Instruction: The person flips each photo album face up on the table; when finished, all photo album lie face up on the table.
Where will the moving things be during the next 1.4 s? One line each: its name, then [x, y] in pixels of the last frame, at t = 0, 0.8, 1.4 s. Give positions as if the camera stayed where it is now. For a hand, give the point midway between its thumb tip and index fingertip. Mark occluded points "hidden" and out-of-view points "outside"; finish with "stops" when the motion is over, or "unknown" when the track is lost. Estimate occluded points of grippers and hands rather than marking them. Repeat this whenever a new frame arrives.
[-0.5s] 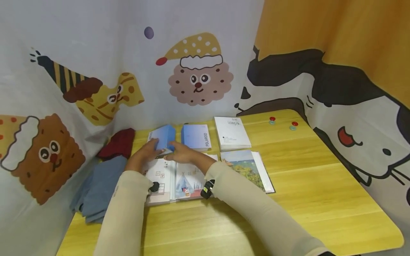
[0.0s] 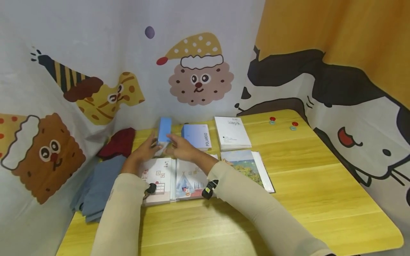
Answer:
blue Polaroid photo album: [165, 132] [160, 132] [159, 138]
left hand: [158, 137] [156, 135] [149, 141]
right hand: [166, 142] [162, 142] [187, 135]

